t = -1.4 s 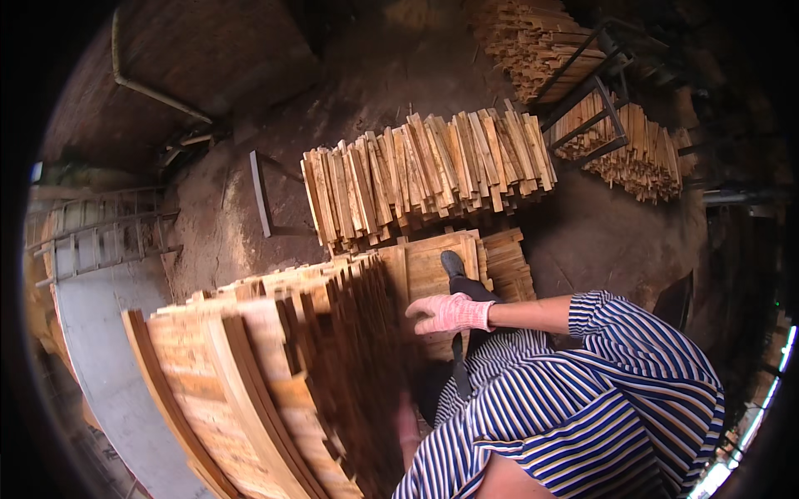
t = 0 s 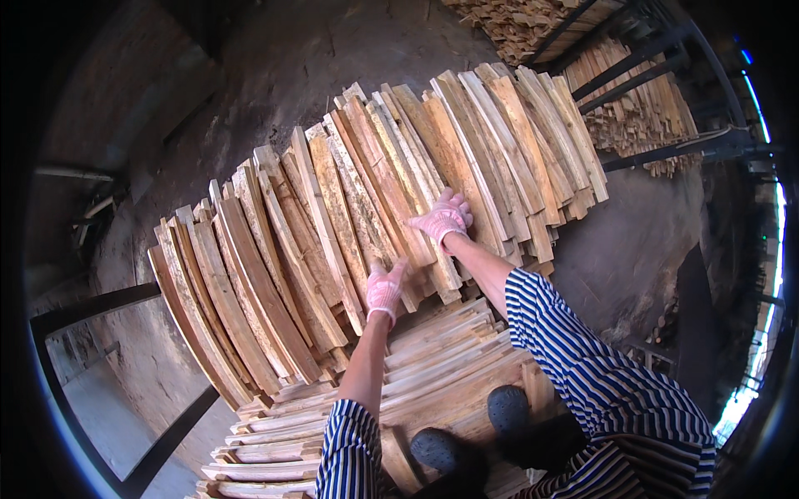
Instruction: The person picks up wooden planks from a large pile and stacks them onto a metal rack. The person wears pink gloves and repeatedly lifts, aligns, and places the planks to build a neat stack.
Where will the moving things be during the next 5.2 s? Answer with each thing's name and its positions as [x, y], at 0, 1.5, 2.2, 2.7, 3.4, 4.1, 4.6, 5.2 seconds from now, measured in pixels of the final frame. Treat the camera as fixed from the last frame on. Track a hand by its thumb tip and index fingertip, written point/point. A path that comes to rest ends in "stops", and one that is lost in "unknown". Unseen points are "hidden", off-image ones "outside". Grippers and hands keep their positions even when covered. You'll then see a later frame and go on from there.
first bundle of wooden planks: [395, 193] [566, 428] outside hidden hidden hidden hidden hidden
left hand: [402, 261]/[390, 263] [580, 445]/[564, 411] outside unknown
right hand: [411, 225]/[452, 191] [614, 410]/[553, 408] outside unknown

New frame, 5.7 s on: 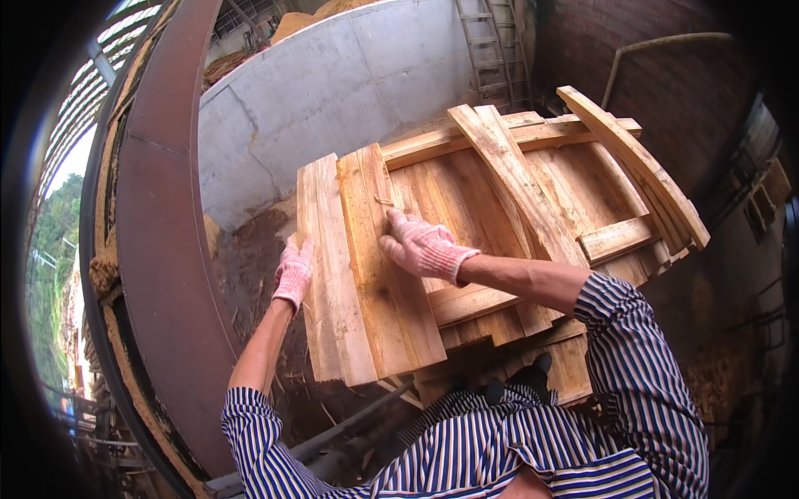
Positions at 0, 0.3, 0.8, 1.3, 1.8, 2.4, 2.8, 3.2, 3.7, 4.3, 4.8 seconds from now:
light wooden plank: [518, 190] [515, 195] [424, 246] stops
light wooden plank: [514, 175] [514, 175] [514, 175] [460, 234] [451, 236] stops
yellowish knotted plank: hidden hidden hidden hidden [617, 171] [480, 224] stops
tan wooden plank: hidden hidden hidden hidden hidden hidden [588, 162] [509, 216] stops
brown grained plank: hidden hidden hidden hidden hidden hidden hidden hidden [629, 161] [532, 211] [532, 211]
pale wooden plank: hidden hidden hidden hidden hidden hidden hidden hidden hidden [627, 176] [550, 200]
left hand: [309, 235]/[301, 234] [298, 245]/[296, 243] [303, 239]/[298, 238] [294, 241]/[288, 239] [292, 244]/[289, 242] [289, 248]/[286, 245] [283, 247]/[278, 245] [289, 244]/[280, 242] [294, 243]/[289, 241] [291, 244]/[286, 242] [283, 243]/[276, 244]
right hand: [391, 240]/[399, 226] [495, 174]/[494, 155] [472, 176]/[481, 156] [429, 204]/[443, 186] [599, 156]/[588, 137] [521, 146]/[527, 129] [577, 163]/[566, 143] [490, 162]/[492, 146] [600, 143]/[607, 130] [552, 153]/[557, 134] [532, 177]/[531, 167]

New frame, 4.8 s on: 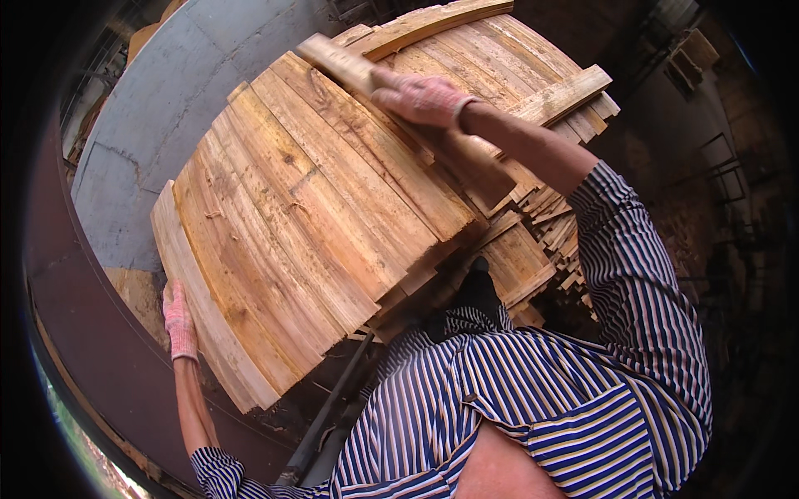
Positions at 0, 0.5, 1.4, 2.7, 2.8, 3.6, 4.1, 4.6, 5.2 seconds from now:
pale wooden plank: [406, 115] [413, 121] [407, 84] hidden hidden hidden hidden hidden hidden
left hand: [175, 279]/[175, 279] [184, 264]/[195, 264] [176, 343]/[170, 325] [409, 188]/[389, 183] [423, 202]/[406, 199] [570, 240]/[559, 240] [519, 204]/[509, 206] [511, 200]/[502, 198] [487, 168]/[479, 180]
right hand: [379, 95]/[379, 81] [372, 94]/[377, 68] [398, 87]/[395, 64] [544, 82]/[551, 49] [567, 91]/[574, 62] [575, 265]/[580, 262] [581, 232]/[584, 230] [538, 202]/[540, 201] [536, 207]/[549, 209]

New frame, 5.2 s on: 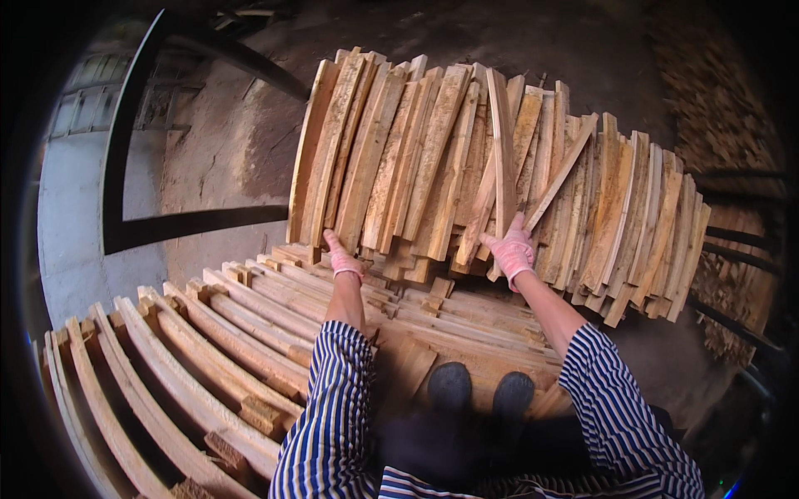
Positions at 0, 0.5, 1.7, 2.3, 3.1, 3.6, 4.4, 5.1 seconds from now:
second bundle of wooden planks: [399, 162] [404, 154] [458, 155] [503, 187] [731, 458] hidden hidden hidden
left hand: [317, 235]/[337, 247] [370, 232]/[390, 242] [374, 203]/[370, 203] [414, 211]/[431, 206] [490, 349]/[494, 347] unknown
right hand: [475, 236]/[510, 208] [417, 205]/[443, 194] [455, 190]/[468, 182] [494, 235]/[478, 240] [564, 442]/[579, 363] unknown

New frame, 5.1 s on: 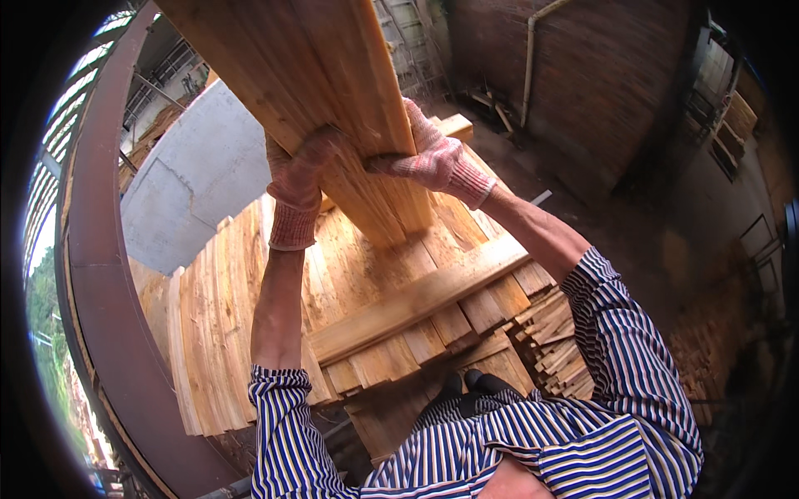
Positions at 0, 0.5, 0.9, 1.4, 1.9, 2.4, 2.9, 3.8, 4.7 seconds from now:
second bundle of wooden planks: [331, 106] [371, 254] [277, 310] [260, 321] [257, 320] [264, 316] [263, 316] [322, 279] [368, 269]
pinkish wooden plank: hidden [468, 188] [470, 192] [327, 284] [323, 289] [323, 289] hidden hidden hidden
rough wooden plank: hidden hidden hidden [467, 198] [418, 199] [354, 265] hidden hidden hidden
tan wooden plank: hidden hidden hidden hidden hidden [451, 193] [344, 275] [378, 261] hidden
left hand: [317, 125]/[312, 101] [284, 181]/[348, 177] [202, 258]/[254, 229] [207, 286]/[239, 263] [212, 295]/[236, 275] [223, 285]/[243, 266] [232, 275]/[248, 254] [269, 241]/[273, 219] [330, 210]/[353, 199]
right hand: [370, 169]/[375, 97] [444, 164]/[438, 175] [439, 190]/[453, 160] [311, 266]/[323, 256] [400, 197]/[407, 180] [443, 194]/[449, 173] [307, 256]/[326, 238] [311, 241]/[330, 224] [356, 216]/[389, 187]

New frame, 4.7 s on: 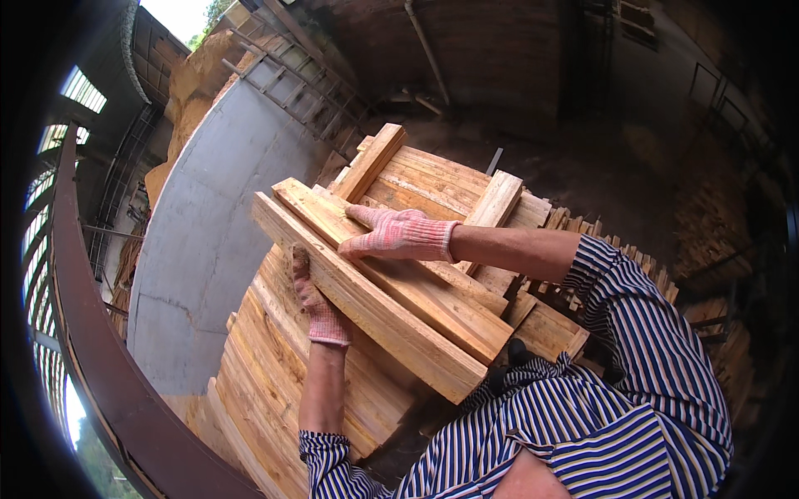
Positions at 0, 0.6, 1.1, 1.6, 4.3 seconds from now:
second bundle of wooden planks: [375, 293] [378, 284] [386, 257] [386, 196] hidden
golden wooden plank: [393, 262] [427, 229] [435, 242] hidden hidden
left hand: [317, 259]/[332, 240] [309, 225]/[346, 226] [311, 204]/[347, 196] [335, 179]/[320, 169] [549, 283]/[549, 282]
right hand: [342, 250]/[358, 213] [404, 211]/[403, 191] [400, 200]/[397, 169] [385, 217]/[370, 174] [561, 285]/[576, 285]

